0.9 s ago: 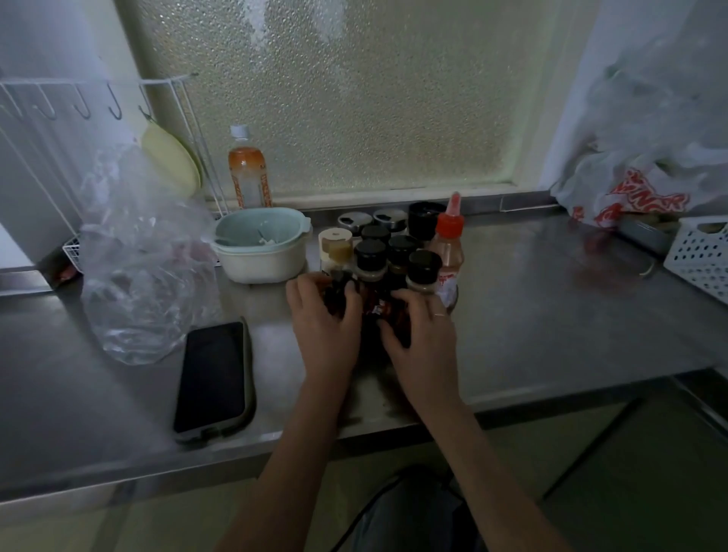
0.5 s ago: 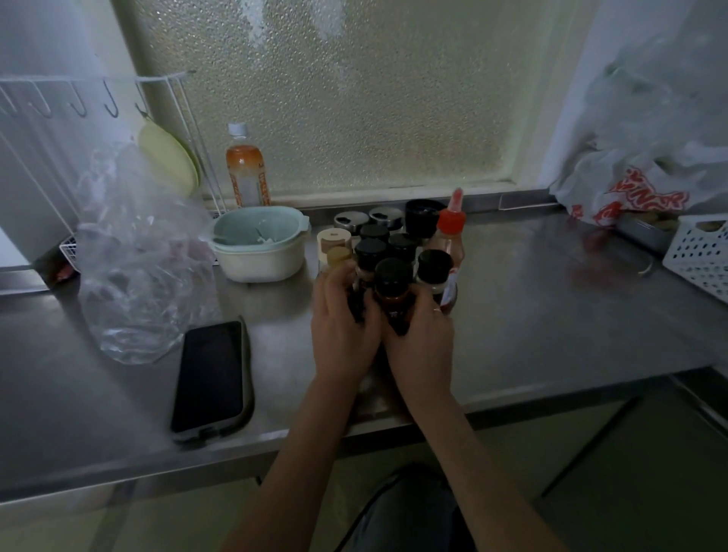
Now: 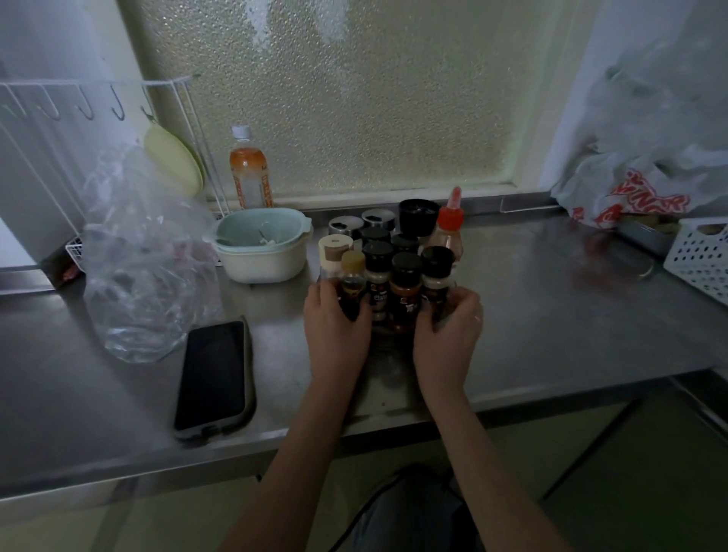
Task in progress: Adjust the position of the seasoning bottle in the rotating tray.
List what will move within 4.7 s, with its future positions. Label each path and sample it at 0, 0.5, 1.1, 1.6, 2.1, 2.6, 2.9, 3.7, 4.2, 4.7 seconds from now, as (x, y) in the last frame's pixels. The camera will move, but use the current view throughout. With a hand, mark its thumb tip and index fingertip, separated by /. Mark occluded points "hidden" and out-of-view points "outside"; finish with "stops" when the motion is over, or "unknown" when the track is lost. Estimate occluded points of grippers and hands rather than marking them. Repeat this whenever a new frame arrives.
round rotating tray of seasonings: (389, 299) (389, 299) (389, 299) (389, 299) (389, 299) (386, 303) (386, 304) (386, 301) (371, 262) (360, 240)
yellow-capped seasoning bottle: (353, 287) (353, 286) (357, 288) (359, 288) (360, 287) (360, 290) (370, 290) (387, 292) (370, 256) (358, 236)
black-capped red spice bottle: (405, 291) (391, 294) (397, 291) (399, 289) (397, 290) (400, 292) (401, 292) (416, 285) (393, 248) (379, 230)
black-capped pale spice bottle: (436, 283) (417, 272) (417, 272) (417, 272) (417, 272) (422, 274) (423, 273) (427, 259) (403, 226) (387, 206)
left hand: (363, 301)/(348, 290) (364, 300)/(347, 282) (369, 300)/(350, 290) (367, 302)/(349, 288) (364, 309)/(350, 298) (332, 304)/(318, 301) (351, 313)/(349, 308) (393, 335)/(370, 330) (379, 288)/(355, 284) (372, 260)/(343, 261)
right hand: (430, 301)/(446, 294) (385, 306)/(403, 297) (382, 307)/(406, 300) (392, 308)/(414, 298) (405, 309)/(415, 302) (427, 309)/(437, 311) (424, 306)/(442, 294) (420, 306)/(430, 280) (399, 271)/(418, 249) (384, 247)/(396, 235)

